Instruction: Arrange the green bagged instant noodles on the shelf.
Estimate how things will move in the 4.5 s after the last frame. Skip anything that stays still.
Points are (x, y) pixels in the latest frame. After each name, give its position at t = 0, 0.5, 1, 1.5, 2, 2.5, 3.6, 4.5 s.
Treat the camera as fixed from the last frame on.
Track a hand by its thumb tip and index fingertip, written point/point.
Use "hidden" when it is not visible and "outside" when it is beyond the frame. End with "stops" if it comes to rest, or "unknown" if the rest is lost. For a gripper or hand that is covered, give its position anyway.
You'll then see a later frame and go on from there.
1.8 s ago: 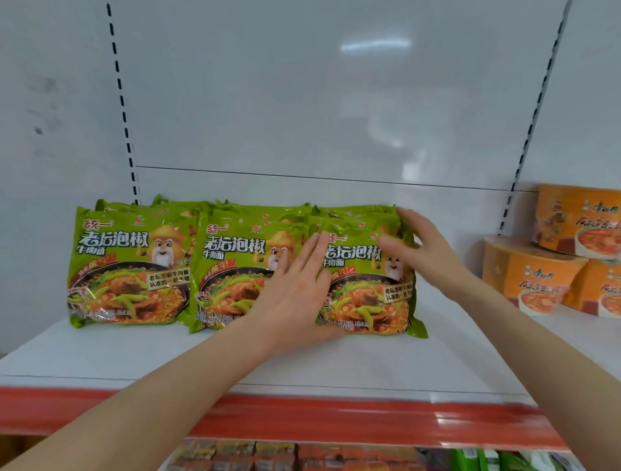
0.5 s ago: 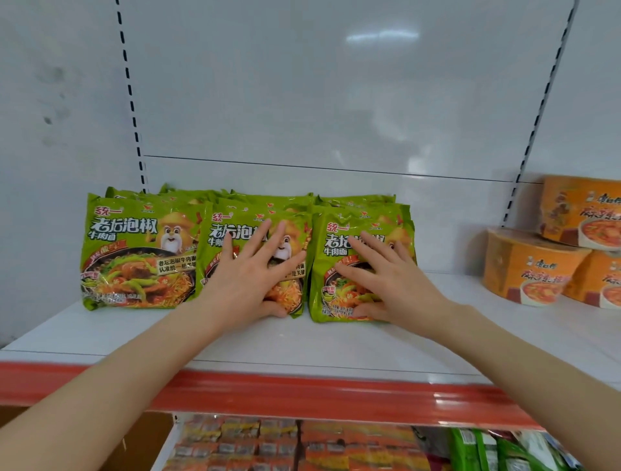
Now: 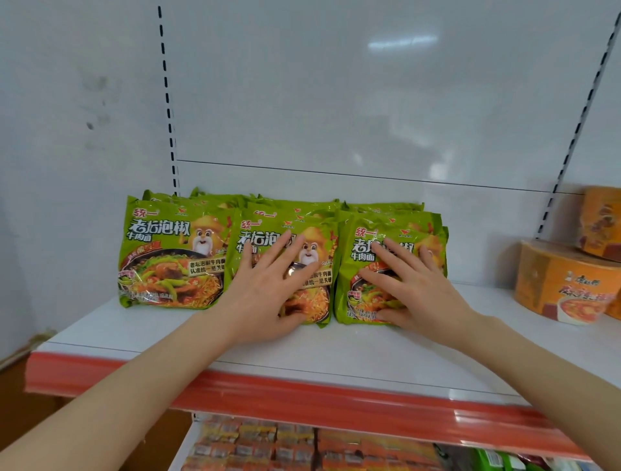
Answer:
green instant noodle bag: (282, 265) (283, 261) (281, 261) (276, 261) (274, 260) (272, 261) (235, 262) (235, 262)
left hand: (306, 313)/(310, 261) (303, 303)/(311, 257) (291, 303)/(312, 254) (207, 299)/(206, 236) (197, 295)/(205, 240) (193, 289)/(182, 232) (185, 280)/(151, 204) (182, 280)/(138, 205)
right hand: (382, 328)/(364, 272) (379, 324)/(363, 273) (371, 315)/(361, 269) (299, 321)/(277, 286) (301, 318)/(278, 291) (293, 310)/(275, 287) (220, 301)/(192, 265) (185, 201)/(195, 170)

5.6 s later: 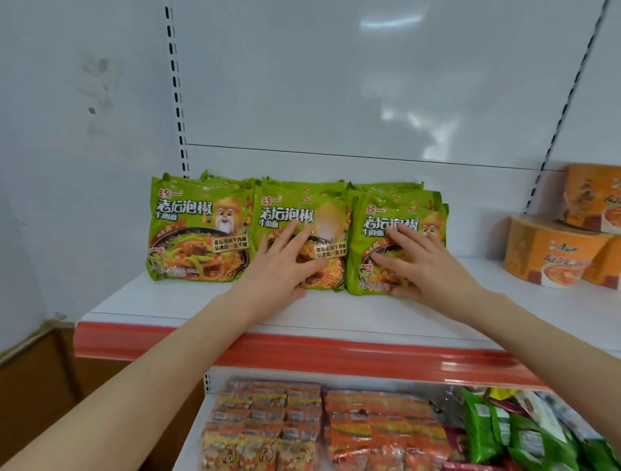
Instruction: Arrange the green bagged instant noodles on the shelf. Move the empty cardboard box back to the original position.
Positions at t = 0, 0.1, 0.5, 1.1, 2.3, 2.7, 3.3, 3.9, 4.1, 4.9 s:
left hand: (306, 284)/(328, 250) (307, 279)/(330, 254) (307, 280)/(328, 252) (113, 453)/(111, 453) unknown
right hand: (397, 301)/(374, 256) (405, 305)/(377, 255) (407, 304)/(380, 260) (155, 319)/(153, 297) outside outside outside outside outside outside

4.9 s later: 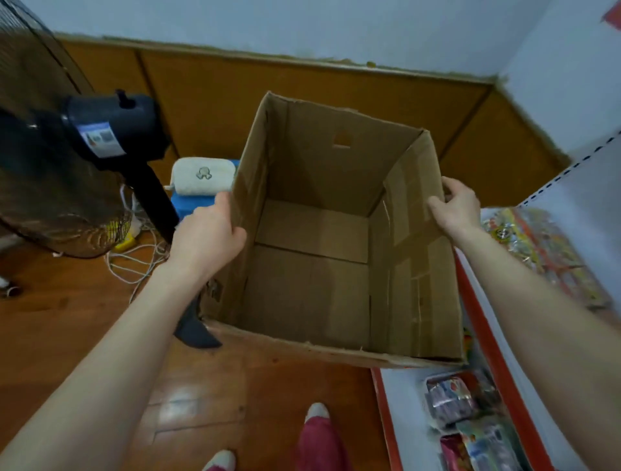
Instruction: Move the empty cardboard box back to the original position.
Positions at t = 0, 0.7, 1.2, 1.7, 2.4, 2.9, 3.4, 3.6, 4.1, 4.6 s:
empty cardboard box: (330, 248) outside hidden hidden hidden hidden hidden hidden hidden hidden
left hand: (237, 221)/(227, 192) (293, 299)/(316, 233) unknown
right hand: (429, 193)/(437, 176) outside unknown

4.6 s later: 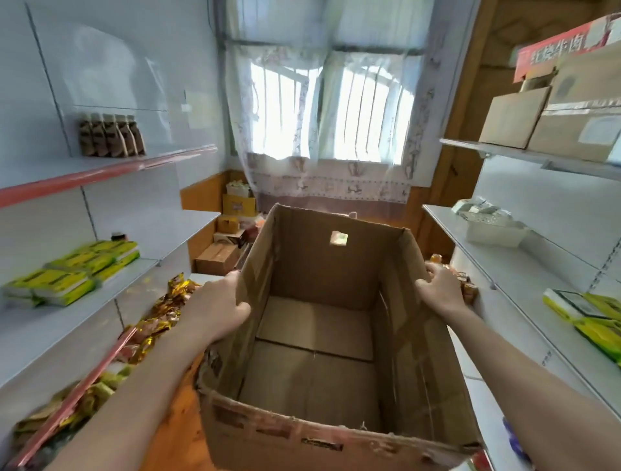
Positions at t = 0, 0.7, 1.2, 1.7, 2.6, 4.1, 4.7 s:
empty cardboard box: (332, 345) (339, 234) (344, 207) (355, 191) (341, 181) (311, 193) (312, 192)
left hand: (247, 296)/(243, 266) (298, 209)/(294, 198) (315, 189)/(313, 183) (332, 178)/(330, 173) (325, 175)/(322, 172) (307, 197)/(301, 196) (314, 195)/(307, 195)
right hand: (418, 280)/(421, 268) (382, 204)/(386, 200) (378, 189)/(381, 186) (380, 177)/(383, 175) (356, 173)/(355, 172) (313, 188)/(311, 187) (313, 185)/(309, 185)

